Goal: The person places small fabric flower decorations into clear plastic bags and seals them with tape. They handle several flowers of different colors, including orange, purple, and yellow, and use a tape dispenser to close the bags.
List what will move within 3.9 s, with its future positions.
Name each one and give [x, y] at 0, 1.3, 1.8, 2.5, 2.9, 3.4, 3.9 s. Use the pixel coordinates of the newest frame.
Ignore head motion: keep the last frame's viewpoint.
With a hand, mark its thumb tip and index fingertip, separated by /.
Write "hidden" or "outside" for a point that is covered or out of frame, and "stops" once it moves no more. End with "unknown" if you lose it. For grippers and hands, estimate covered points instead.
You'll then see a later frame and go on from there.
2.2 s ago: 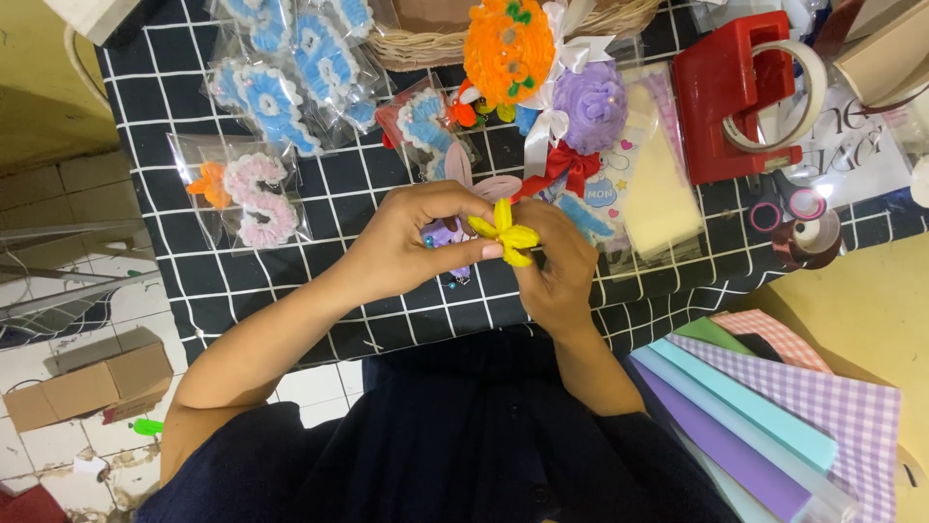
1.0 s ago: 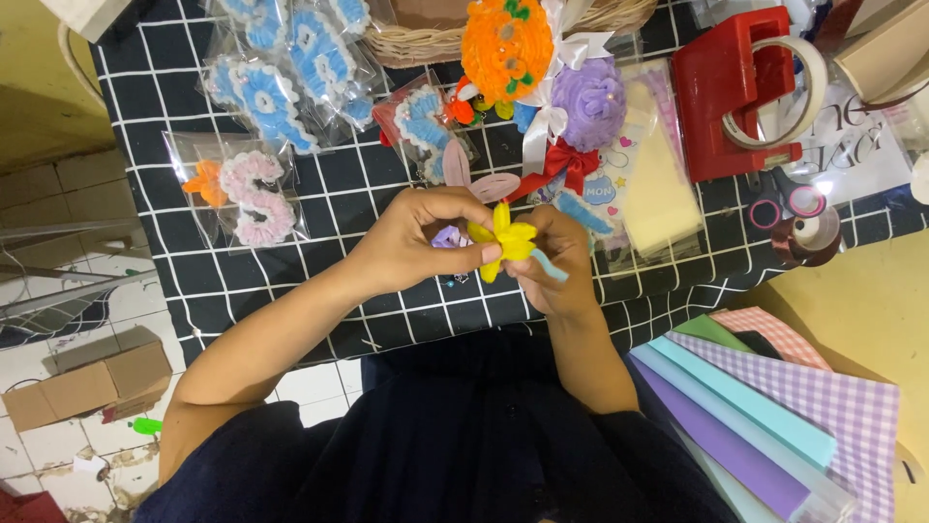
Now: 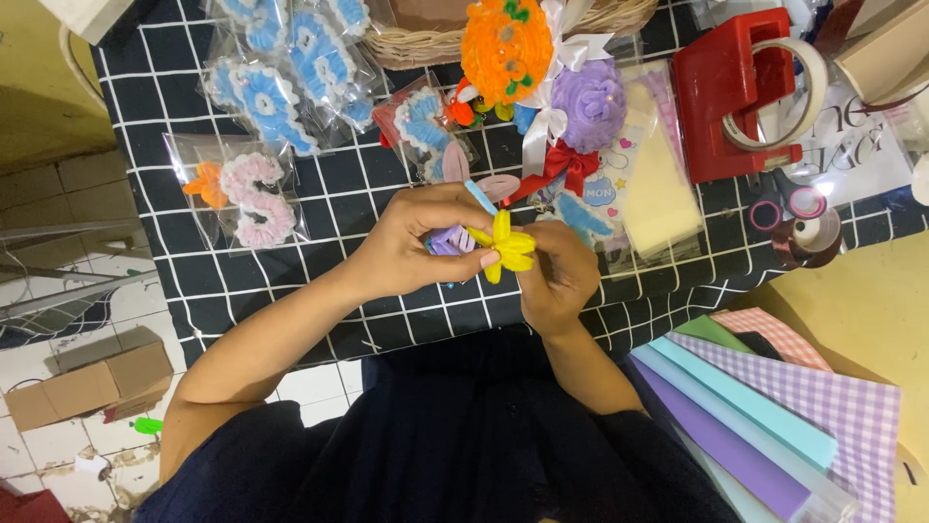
yellow pipe-cleaner flower: [502, 245] [497, 221] [495, 223] [489, 210] [482, 188] [496, 215] [502, 223]
left hand: [494, 257]/[504, 236] [491, 232]/[491, 210] [497, 233]/[497, 209] [485, 224]/[488, 197] [474, 201]/[467, 188] [484, 216]/[494, 171] [491, 227]/[503, 193]
right hand: [517, 249]/[520, 238] [511, 237]/[507, 218] [513, 249]/[537, 218] [508, 234]/[519, 224] [483, 281]/[474, 275] [508, 223]/[499, 239] [506, 229]/[507, 248]

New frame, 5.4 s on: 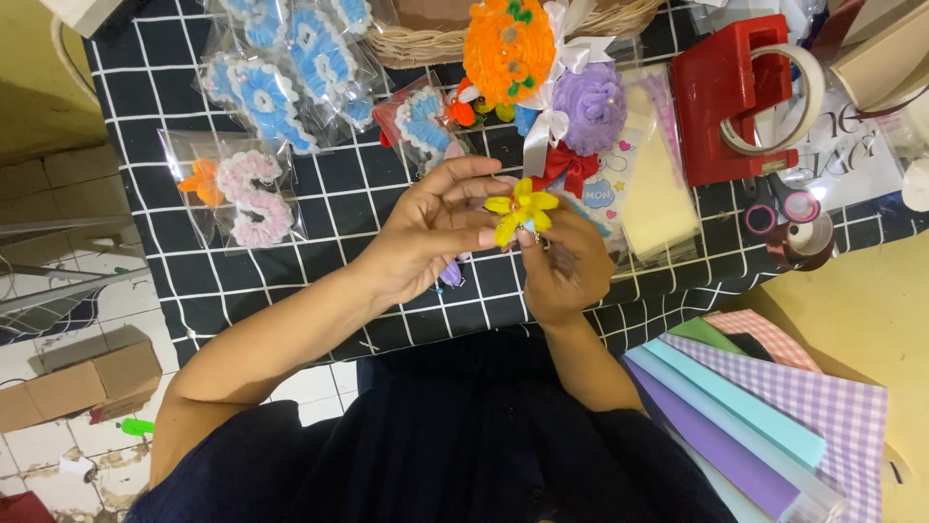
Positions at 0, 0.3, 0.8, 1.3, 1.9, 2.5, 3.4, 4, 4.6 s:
yellow pipe-cleaner flower: [520, 211] [521, 215] [519, 228] [505, 249] [508, 251] [510, 240] [510, 233] [526, 233] [525, 237]
left hand: [492, 239]/[495, 166] [494, 239]/[489, 170] [460, 261]/[509, 199] [494, 256]/[517, 216] [495, 262]/[506, 209] [500, 255]/[508, 219] [491, 234]/[488, 197] [491, 232]/[512, 197] [497, 246]/[508, 202]
right hand: [523, 224]/[540, 220] [520, 234]/[536, 238] [526, 246]/[538, 248] [525, 261]/[529, 253] [531, 247]/[529, 236] [508, 252]/[520, 239] [515, 248]/[525, 235] [524, 243]/[540, 238] [521, 250]/[539, 245]

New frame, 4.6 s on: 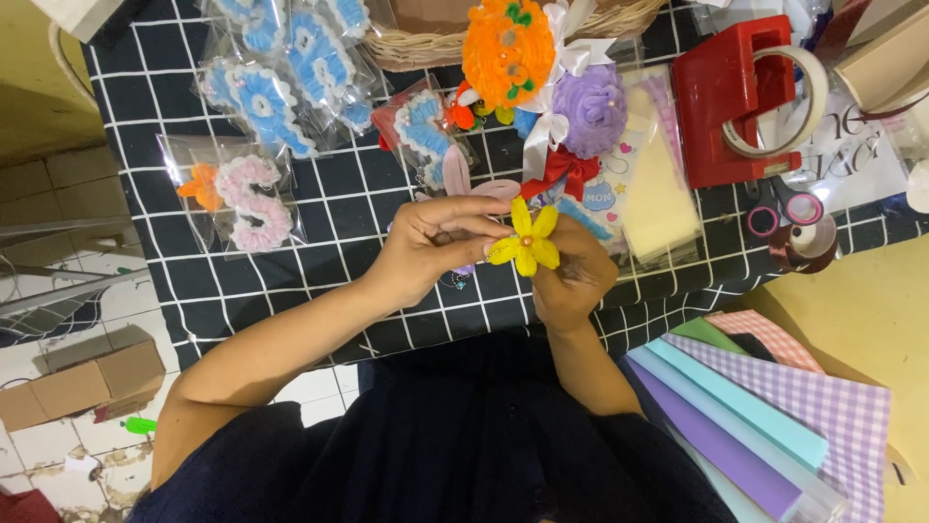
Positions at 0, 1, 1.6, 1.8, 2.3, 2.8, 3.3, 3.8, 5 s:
yellow pipe-cleaner flower: [525, 240] [542, 232] [519, 241] [513, 245] [520, 245] [510, 237] [507, 228] [508, 208] [517, 217]
left hand: [497, 249]/[508, 205] [485, 227]/[498, 184] [499, 251]/[510, 198] [502, 251]/[517, 191] [500, 241]/[504, 218] [503, 234]/[518, 213] [499, 232]/[509, 217] [474, 211]/[492, 194] [399, 144]/[408, 143]
right hand: [522, 252]/[540, 247] [535, 242]/[564, 236] [508, 275]/[539, 245] [511, 273]/[533, 252] [530, 261]/[536, 248] [524, 237]/[520, 229] [618, 235]/[628, 222] [672, 222]/[696, 216] [713, 228]/[723, 223]

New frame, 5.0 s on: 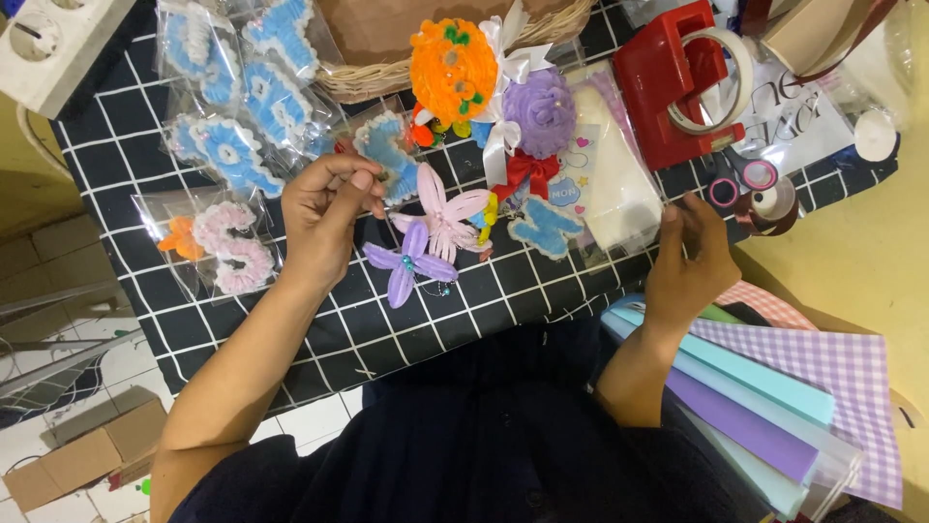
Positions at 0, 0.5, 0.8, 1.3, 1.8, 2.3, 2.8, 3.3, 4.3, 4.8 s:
small orange flower with green and white trim: [421, 128] [421, 128] [421, 128] [421, 128] [421, 128] [421, 128] hidden hidden [509, 123] [473, 173]
small clear plastic bag: [621, 196] [637, 189] [646, 210] [572, 269] [475, 344] [379, 161] [373, 168] [373, 172] [356, 192] [344, 180]
left hand: [367, 170]/[375, 167] [367, 167]/[376, 164] [367, 169]/[376, 166] [368, 175]/[378, 172] [462, 319]/[480, 249] [368, 194]/[366, 163] [356, 185]/[374, 176] [365, 192]/[369, 188] [338, 180]/[324, 143] [319, 169]/[304, 162]
right hand: [677, 206]/[687, 199] [687, 204]/[683, 186] [655, 216]/[712, 187] [796, 295]/[821, 288] [508, 277]/[506, 237] [433, 130]/[419, 122] [404, 135]/[413, 144] [430, 133]/[416, 136] [517, 110]/[515, 98] [440, 228]/[430, 180]

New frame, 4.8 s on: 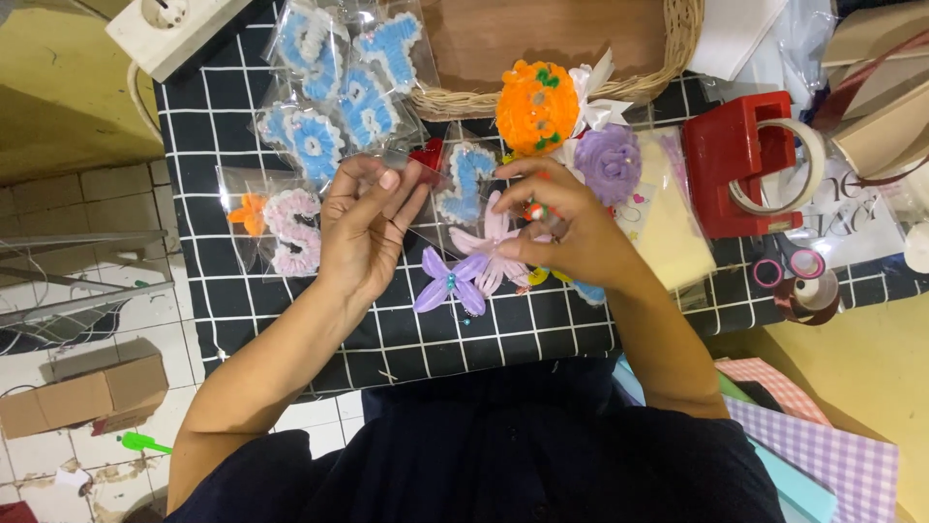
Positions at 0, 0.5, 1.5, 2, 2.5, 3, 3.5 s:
small orange flower with green and white trim: [539, 208] [542, 211] [562, 204] [547, 206] [527, 232] [526, 239] [504, 233]
small clear plastic bag: [411, 189] [407, 193] [460, 277] [462, 282] [468, 313] [462, 313] [468, 278]
left hand: [394, 176]/[381, 166] [387, 177]/[372, 170] [468, 254]/[478, 229] [465, 245]/[479, 222] [476, 271]/[495, 246] [477, 276]/[497, 248] [479, 265]/[494, 240]
right hand: [496, 253]/[495, 206] [492, 252]/[494, 228] [553, 225]/[539, 144] [564, 212]/[553, 161] [535, 236]/[520, 191] [534, 246]/[520, 198] [506, 238]/[512, 202]

